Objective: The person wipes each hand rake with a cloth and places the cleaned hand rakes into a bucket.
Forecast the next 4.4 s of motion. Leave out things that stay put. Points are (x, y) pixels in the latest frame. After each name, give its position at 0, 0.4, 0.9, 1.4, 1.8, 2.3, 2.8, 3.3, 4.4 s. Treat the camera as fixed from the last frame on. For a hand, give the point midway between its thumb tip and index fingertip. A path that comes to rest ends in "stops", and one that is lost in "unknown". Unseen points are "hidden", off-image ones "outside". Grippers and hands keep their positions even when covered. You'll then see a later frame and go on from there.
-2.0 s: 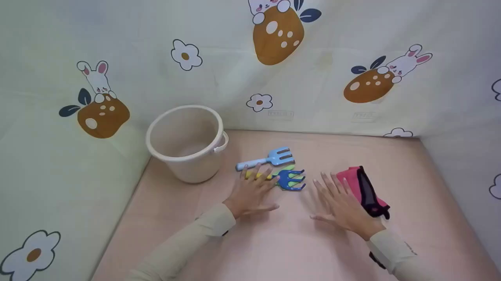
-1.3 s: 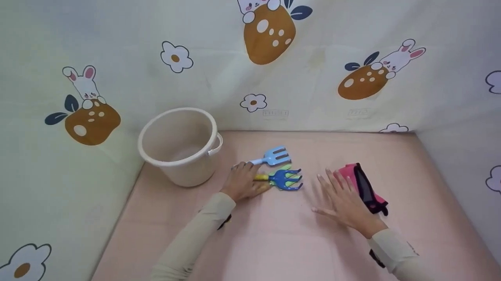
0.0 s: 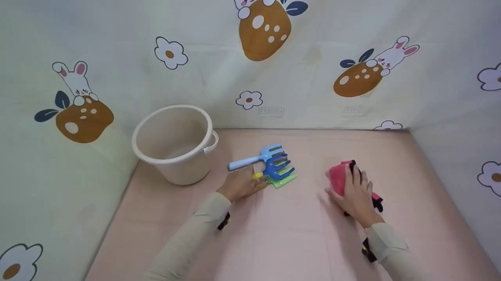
dark blue hand rake with yellow handle: (265, 173) (264, 181) (266, 191) (271, 195) (277, 198) (279, 200) (280, 203) (282, 203) (286, 202)
pink cloth with black trim: (349, 183) (350, 186) (348, 189) (337, 193) (309, 207) (292, 215) (296, 216) (303, 212) (326, 193)
left hand: (256, 176) (254, 188) (259, 199) (265, 204) (274, 209) (277, 210) (279, 213) (280, 215) (284, 214)
right hand: (334, 180) (346, 177) (347, 184) (336, 184) (310, 192) (290, 202) (290, 202) (299, 198) (325, 181)

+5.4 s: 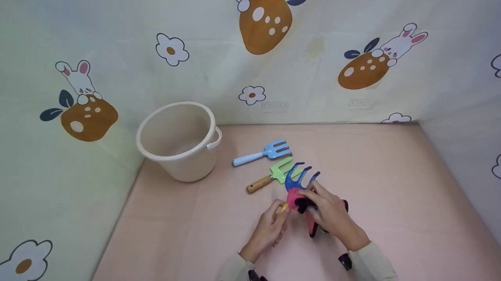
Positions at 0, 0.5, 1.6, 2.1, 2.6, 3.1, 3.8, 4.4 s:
dark blue hand rake with yellow handle: (288, 201) (289, 201) (291, 203) (285, 204) (287, 204) (291, 206) (296, 210) (295, 209)
pink cloth with black trim: (307, 208) (308, 204) (317, 191) (330, 189) (310, 207) (311, 206) (314, 198) (318, 194)
left hand: (288, 211) (287, 213) (288, 217) (282, 217) (286, 217) (288, 221) stops
right hand: (299, 200) (300, 195) (309, 184) (327, 177) (300, 203) (300, 198) (304, 185) (309, 182)

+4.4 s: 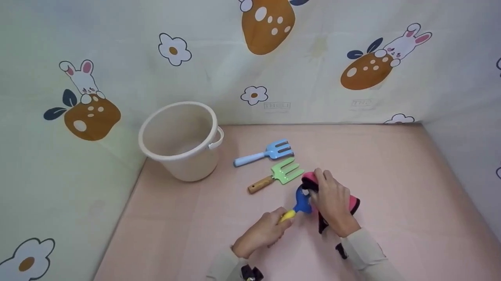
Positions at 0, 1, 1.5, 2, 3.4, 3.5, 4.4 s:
dark blue hand rake with yellow handle: (297, 209) (289, 204) (291, 207) (292, 209) (286, 204) (287, 201) (283, 199)
pink cloth with black trim: (319, 195) (306, 208) (316, 206) (322, 200) (304, 212) (305, 211) (314, 194)
left hand: (290, 222) (284, 217) (286, 221) (286, 224) (286, 216) (286, 214) (282, 212)
right hand: (311, 182) (297, 196) (304, 194) (313, 191) (293, 201) (294, 199) (315, 180)

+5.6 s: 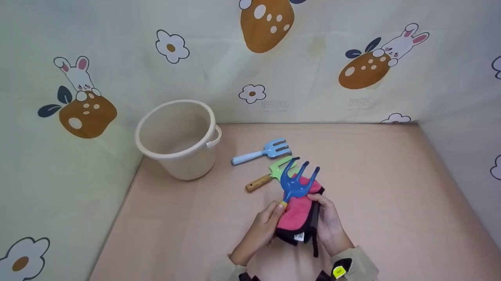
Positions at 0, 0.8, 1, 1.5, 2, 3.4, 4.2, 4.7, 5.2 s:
pink cloth with black trim: (301, 211) (317, 202) (321, 199) (330, 195) (343, 182) (314, 200) (326, 192) (332, 189) (343, 179)
left hand: (281, 210) (281, 216) (282, 216) (284, 217) (281, 211) (287, 213) (287, 218) (286, 219) (283, 219)
right hand: (301, 193) (321, 190) (326, 187) (331, 181) (345, 167) (318, 181) (332, 173) (333, 171) (345, 162)

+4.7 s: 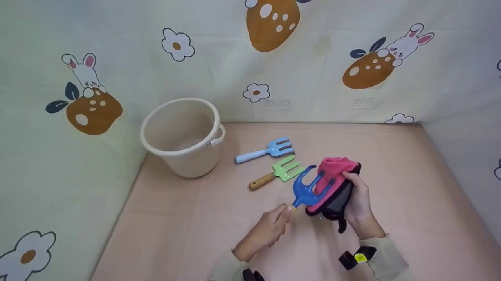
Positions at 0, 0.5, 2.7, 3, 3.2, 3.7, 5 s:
dark blue hand rake with yellow handle: (296, 204) (292, 203) (308, 214) (307, 215) (307, 215) (305, 216) (282, 208)
pink cloth with black trim: (335, 188) (347, 178) hidden hidden (325, 203) (332, 197) (343, 191)
left hand: (289, 217) (287, 217) (298, 227) (296, 229) (296, 229) (293, 230) (273, 221)
right hand: (337, 170) (349, 161) unknown

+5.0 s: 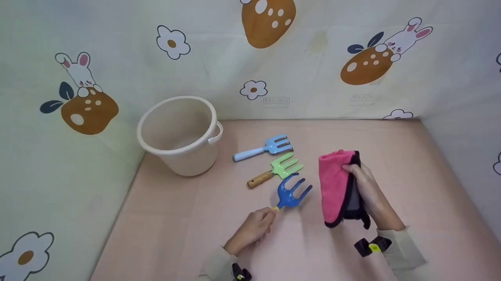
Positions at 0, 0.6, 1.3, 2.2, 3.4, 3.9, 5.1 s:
dark blue hand rake with yellow handle: (280, 205) (288, 192) (305, 206) (296, 207) (287, 199) (291, 195) (293, 201)
pink cloth with black trim: (341, 188) (318, 201) (320, 202) (325, 196) (332, 186) (309, 201) (320, 191)
left hand: (272, 219) (282, 208) (295, 219) (287, 219) (280, 213) (286, 209) (285, 216)
right hand: (337, 164) (319, 177) (322, 178) (328, 175) (325, 172) (305, 195) (305, 181)

